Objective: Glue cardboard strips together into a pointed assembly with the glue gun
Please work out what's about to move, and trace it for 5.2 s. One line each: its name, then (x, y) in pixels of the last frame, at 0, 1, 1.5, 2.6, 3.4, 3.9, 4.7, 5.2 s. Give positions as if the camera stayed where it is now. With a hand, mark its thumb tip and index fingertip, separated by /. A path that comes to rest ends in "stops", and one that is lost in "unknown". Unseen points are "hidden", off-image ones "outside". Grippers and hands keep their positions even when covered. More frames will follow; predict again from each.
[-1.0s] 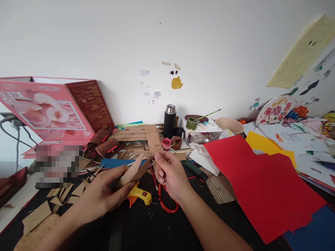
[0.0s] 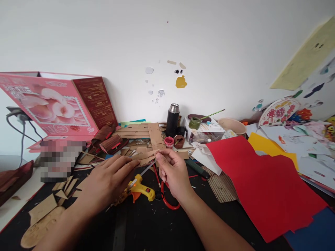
pointed cardboard strip assembly: (138, 161) (139, 159) (138, 156) (140, 157) (130, 158) (129, 167) (146, 187) (142, 192)
left hand: (133, 168)/(138, 162) (132, 167)/(138, 161) (130, 164)/(136, 159) (133, 165)/(137, 160) (130, 162)/(131, 158) (129, 162)/(133, 152) (141, 170)/(146, 166) (141, 175)/(137, 178)
right hand: (156, 152)/(157, 154) (156, 152)/(157, 156) (164, 147)/(162, 152) (159, 150)/(159, 157) (161, 147)/(159, 155) (159, 150)/(158, 157) (155, 154)/(156, 160) (154, 156)/(154, 163)

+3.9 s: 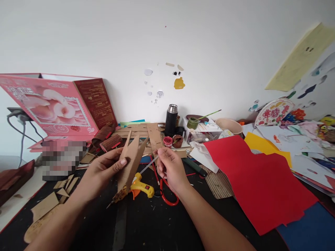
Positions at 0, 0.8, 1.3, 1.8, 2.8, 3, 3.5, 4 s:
pointed cardboard strip assembly: (129, 165) (145, 183) (142, 188) (138, 196) (137, 197) (139, 187) (141, 187) (138, 192)
left hand: (129, 159)/(133, 151) (141, 167)/(145, 163) (141, 172)/(137, 175) (139, 172)/(141, 172) (137, 170)/(138, 171) (137, 166)/(137, 166) (133, 164)/(135, 166) (133, 166)/(137, 167)
right hand: (158, 148)/(157, 155) (154, 152)/(155, 158) (153, 154)/(153, 161) (152, 155)/(149, 162) (157, 150)/(153, 160) (152, 154)/(150, 163) (150, 156)/(151, 165) (145, 161)/(145, 172)

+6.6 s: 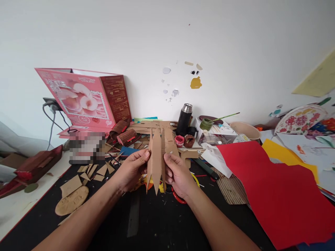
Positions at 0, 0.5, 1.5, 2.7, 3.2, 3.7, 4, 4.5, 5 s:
pointed cardboard strip assembly: (157, 160) (155, 162) (157, 166) (158, 170) (158, 167) (156, 168) (154, 168) (147, 159) (144, 149)
left hand: (152, 153)/(148, 162) (151, 157)/(150, 162) (153, 161)/(155, 163) (155, 164)/(158, 165) (153, 162)/(154, 163) (153, 158)/(156, 158) (153, 159)/(162, 153) (146, 155)/(152, 150) (147, 154)/(150, 137)
right hand: (165, 154)/(166, 167) (163, 155)/(164, 168) (164, 154)/(162, 169) (169, 150)/(167, 164) (167, 152)/(164, 165) (165, 153)/(163, 164) (163, 155)/(161, 167) (161, 155)/(156, 162) (167, 150)/(162, 157)

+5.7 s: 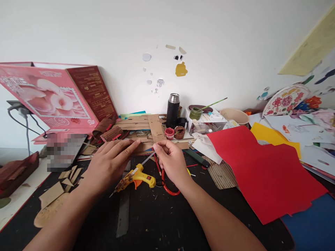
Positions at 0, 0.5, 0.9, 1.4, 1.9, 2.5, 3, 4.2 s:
pointed cardboard strip assembly: (137, 147) (138, 147) (140, 149) (140, 148) (135, 148) (127, 144) (123, 142) (113, 140)
yellow hot glue gun: (137, 176) (137, 176) (137, 176) (137, 176) (137, 176) (137, 176) (132, 178) (154, 143)
left hand: (129, 153)/(142, 140) (128, 152)/(141, 138) (129, 155)/(144, 142) (129, 155)/(143, 142) (129, 153)/(138, 136) (128, 149)/(130, 133) (126, 146)/(126, 130) (118, 142)/(115, 127)
right hand: (153, 142)/(155, 149) (156, 141)/(157, 147) (155, 142)/(155, 143) (157, 141)/(157, 144) (159, 139)/(157, 143) (152, 145)/(152, 154) (132, 179)/(146, 175) (156, 144)/(147, 154)

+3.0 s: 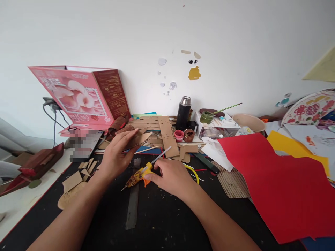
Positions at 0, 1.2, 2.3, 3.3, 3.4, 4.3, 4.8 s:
pointed cardboard strip assembly: (136, 139) (128, 137) stops
yellow hot glue gun: (142, 174) (169, 144) stops
left hand: (138, 144)/(140, 129) (132, 140)/(131, 125) (127, 138)/(128, 124) stops
right hand: (142, 176)/(155, 173) (168, 145)/(159, 153) (162, 148)/(162, 166) (161, 147)/(167, 173) (160, 148)/(167, 172) (161, 147)/(162, 168) (161, 146)/(165, 170)

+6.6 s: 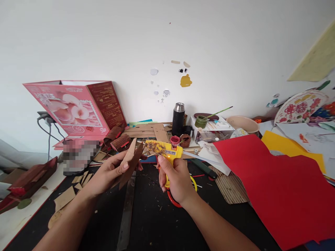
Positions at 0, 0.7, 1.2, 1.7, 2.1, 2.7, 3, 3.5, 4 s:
left hand: (131, 163)/(142, 154) (129, 165)/(142, 163) stops

